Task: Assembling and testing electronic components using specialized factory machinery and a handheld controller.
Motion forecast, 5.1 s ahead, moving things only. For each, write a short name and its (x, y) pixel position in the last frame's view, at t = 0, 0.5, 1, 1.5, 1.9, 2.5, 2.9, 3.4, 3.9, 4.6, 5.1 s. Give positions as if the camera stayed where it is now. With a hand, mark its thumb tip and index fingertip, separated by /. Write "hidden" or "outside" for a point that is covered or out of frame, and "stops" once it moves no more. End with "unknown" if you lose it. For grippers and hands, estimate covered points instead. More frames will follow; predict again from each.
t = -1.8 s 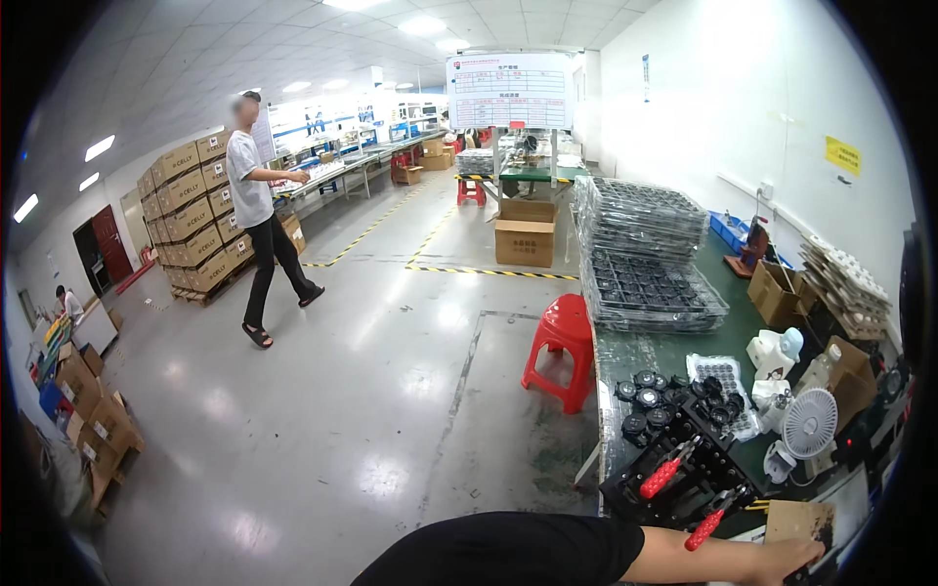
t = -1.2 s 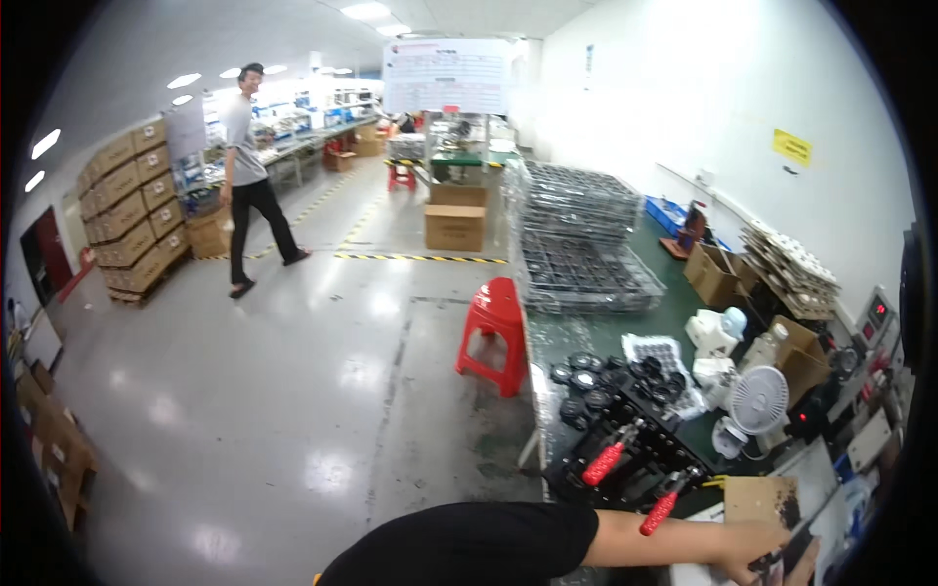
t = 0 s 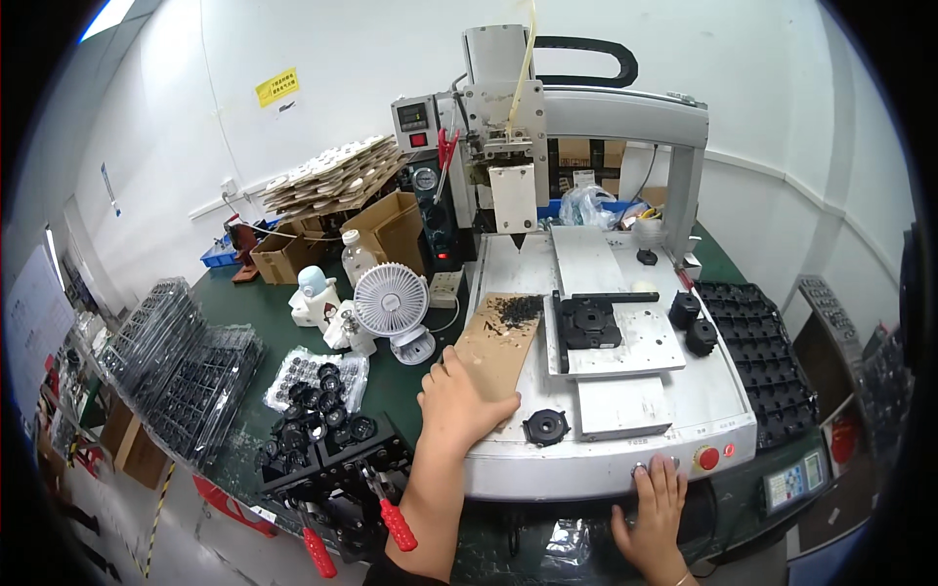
cardboard piece with black debris: (497, 344) (505, 326) (479, 360) stops
round black plastic part: (545, 426) (545, 426) (545, 426) (576, 498) (526, 536) (535, 542) (539, 546) (538, 545) (539, 547) hidden hidden
round black plastic part: (589, 318) (589, 318) (589, 318) (589, 318) (589, 318) (589, 318) (589, 318) (589, 318) (589, 318) (589, 318) (566, 323)
left hand: (514, 400)/(446, 351) (518, 383)/(451, 346) (526, 415)/(488, 354) (573, 517)/(573, 444) (532, 560)/(516, 504) (542, 564)/(521, 524) (550, 569)/(531, 538) (544, 567)/(530, 547) (549, 573)/(527, 541) (583, 442)/(573, 419) (607, 314)/(573, 276)
right hand: (621, 514)/(642, 474) (696, 501)/(731, 453) (713, 501)/(737, 454) (593, 551)/(595, 535) (566, 540)/(569, 528) (553, 552)/(554, 542) (551, 551)/(556, 544) (546, 551)/(551, 545) (547, 552)/(547, 556) (718, 334)/(712, 301) (708, 348)/(702, 318)

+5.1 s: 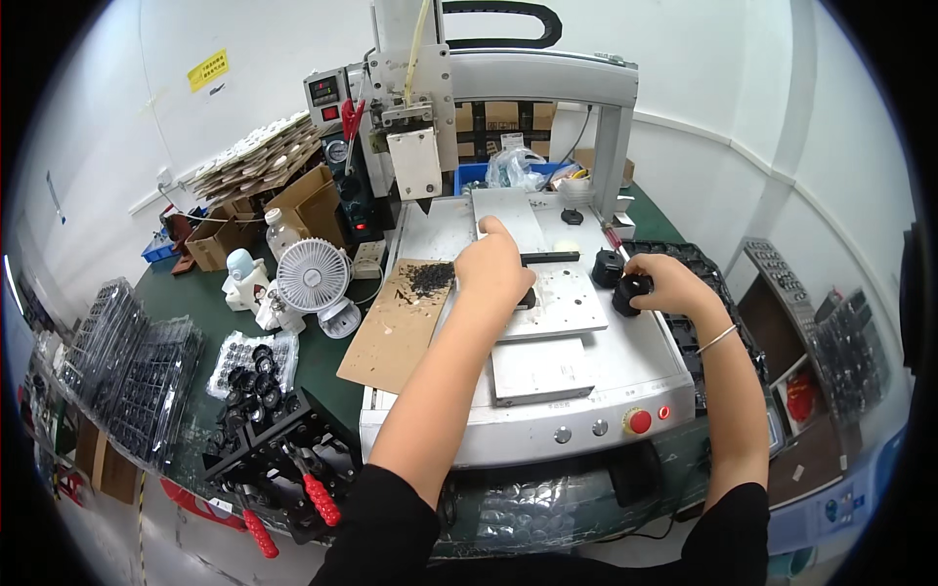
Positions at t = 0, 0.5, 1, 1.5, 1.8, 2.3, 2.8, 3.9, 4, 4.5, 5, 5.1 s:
round black plastic part: (464, 282) (446, 291) (448, 299) (479, 462) (443, 506) (438, 506) (445, 513) (462, 518) (461, 517) (424, 519) (388, 520) (388, 520)
round black plastic part: (633, 289) (498, 282) (488, 283) stops
red toggle clamp handle: (259, 533) (259, 533) (259, 533) (259, 533) (259, 533) (259, 533) (259, 533) (259, 533) (259, 533) (259, 533) (200, 486) (210, 432)
red toggle clamp handle: (321, 500) (321, 500) (321, 500) (321, 500) (321, 500) (321, 500) (321, 500) (321, 500) (321, 500) (321, 500) (273, 391) (268, 391)
left hand: (522, 273)/(485, 237) (461, 308)/(422, 264) (466, 316)/(424, 274) (489, 493)/(445, 426) (460, 534)/(412, 478) (455, 528)/(412, 488) (461, 533)/(429, 495) (463, 546)/(448, 524) (462, 542)/(449, 528) (392, 548)/(361, 527) (185, 487)/(185, 443) (178, 417)/(170, 399)
right hand: (635, 305)/(628, 275) (515, 297)/(499, 275) (679, 444)/(674, 419) (546, 500)/(544, 487) (500, 496)/(499, 478) (506, 494)/(510, 484) (504, 519)/(507, 517) (466, 527)/(477, 521) (468, 522)/(479, 517) (363, 507)/(361, 500) (265, 376)/(278, 374) (302, 405)/(304, 385)

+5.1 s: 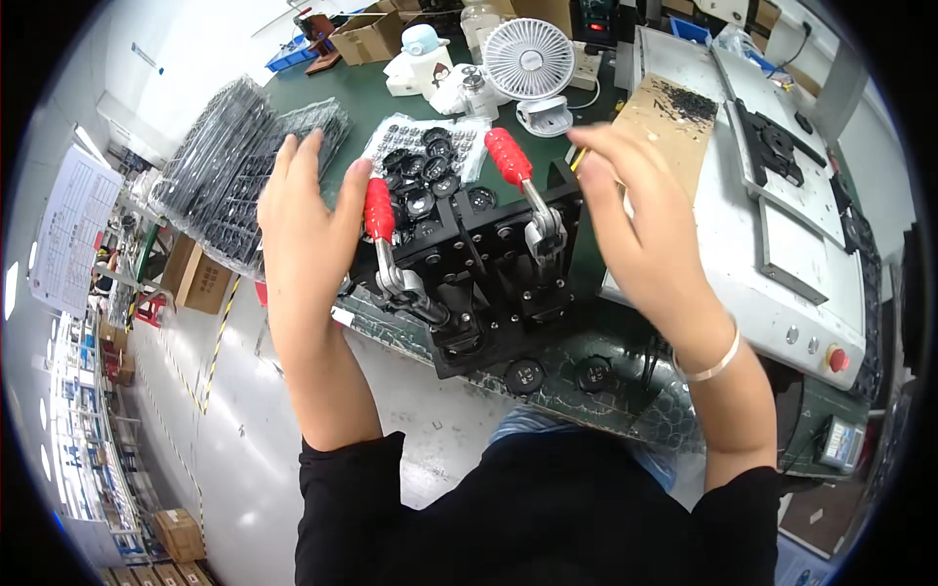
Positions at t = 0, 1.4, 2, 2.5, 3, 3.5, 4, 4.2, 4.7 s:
red toggle clamp handle: (509, 157) (509, 157) (509, 157) (509, 157) (509, 157) (571, 329) (571, 354) stops
sheet of round black stickers: hidden hidden hidden hidden hidden (389, 96) (466, 153) (468, 155) (457, 161)
left hand: (329, 178)/(316, 155) (476, 402)/(472, 359) (519, 391)/(518, 367) (484, 371)/(472, 345) (285, 312)/(293, 258) (344, 528)/(407, 469) (465, 140)/(460, 125) (468, 149)/(471, 131) (464, 146)/(465, 131)
right hand: (581, 180)/(576, 156) (533, 436)/(515, 381) (595, 384)/(580, 348) (556, 328)/(539, 297) (546, 209)/(576, 136) (543, 411)/(566, 397) (530, 402)/(544, 394) (536, 397)/(555, 398) (531, 400)/(551, 401)

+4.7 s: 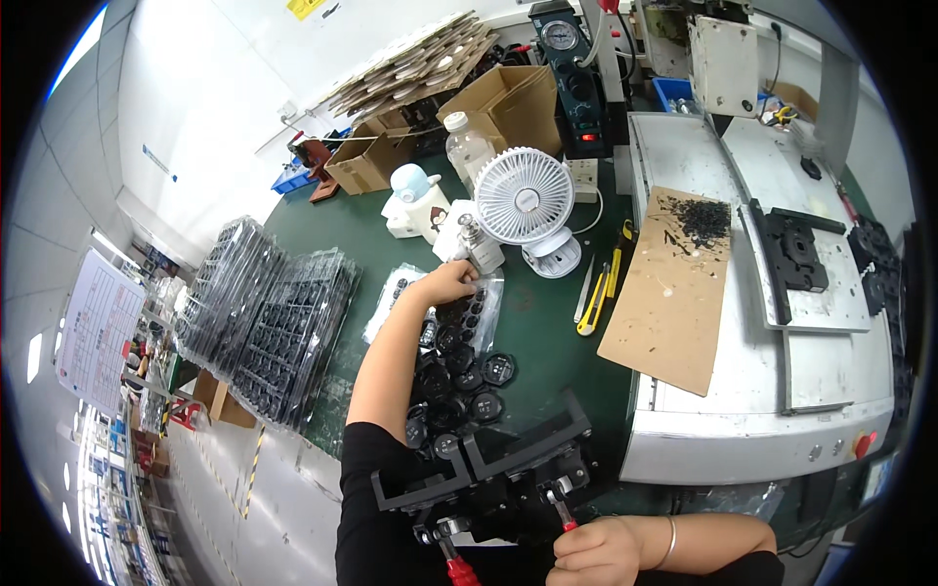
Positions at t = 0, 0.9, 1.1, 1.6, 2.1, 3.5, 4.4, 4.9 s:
red toggle clamp handle: (579, 545) (577, 540) (577, 540) (572, 535) (571, 532) (573, 522) (582, 543) (574, 536)
sheet of round black stickers: (469, 311) (448, 298) (455, 304) (443, 319) (434, 332) (412, 318) (439, 312) (398, 247)
left hand: (473, 294)/(472, 277) (427, 264)/(424, 256) (441, 288)/(438, 271) (448, 322)/(459, 308) (409, 316)/(423, 306) (401, 294)/(400, 280) (433, 301)/(434, 292) (367, 232)/(365, 228)

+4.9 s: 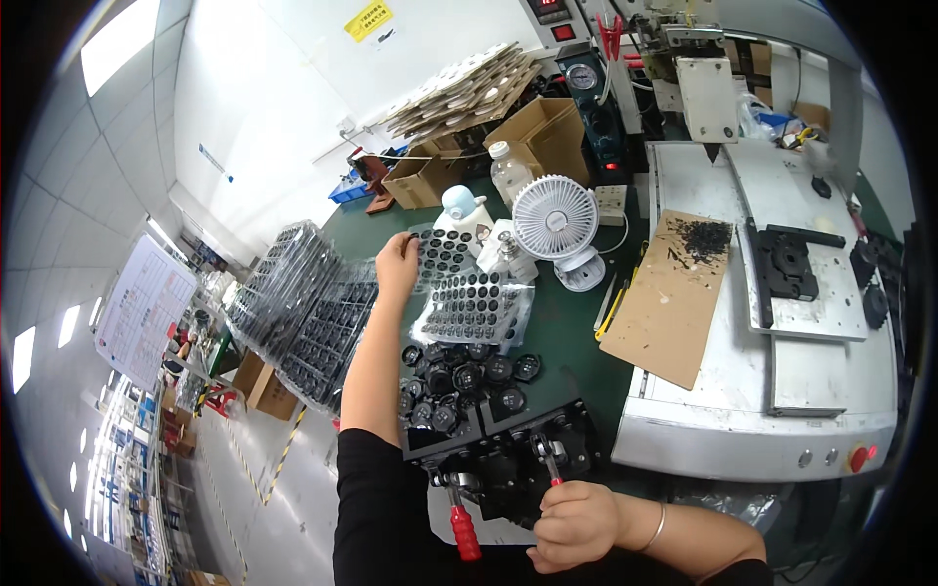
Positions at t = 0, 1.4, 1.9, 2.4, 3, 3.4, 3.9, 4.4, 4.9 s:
sheet of round black stickers: (444, 256) (621, 571) (664, 569) outside (710, 554) (743, 556) (731, 505) (732, 521) (726, 514)
left hand: (418, 241)/(417, 239) outside outside outside (662, 578)/(655, 560) outside outside/(732, 554) (699, 567)/(721, 509) (696, 580)/(726, 528)

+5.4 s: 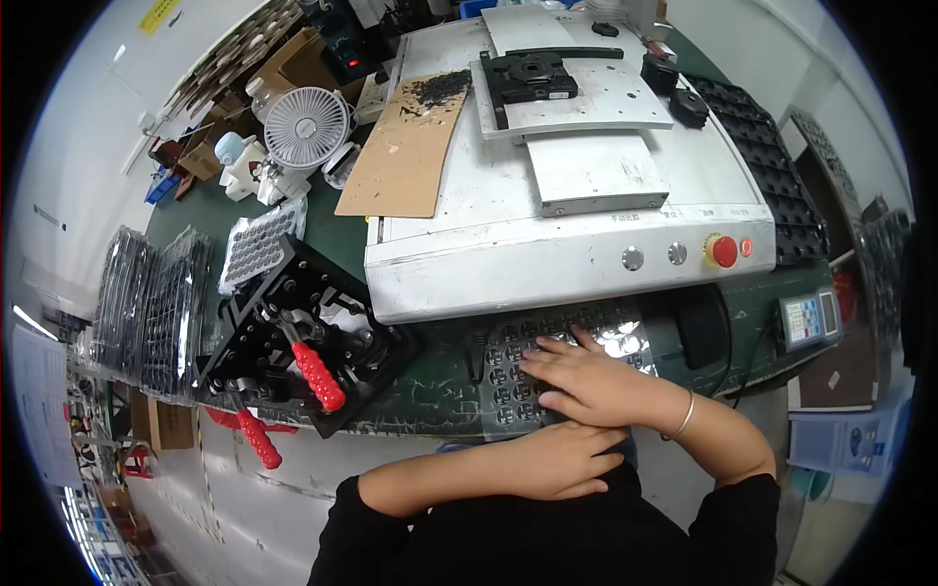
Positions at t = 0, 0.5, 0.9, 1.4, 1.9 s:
left hand: (597, 494)/(617, 462) (522, 184)/(493, 152) (540, 76)/(496, 63) (548, 70)/(506, 61) (548, 65)/(487, 6)
right hand: (545, 411)/(529, 369) (563, 403)/(567, 380) (563, 402)/(569, 385) stops

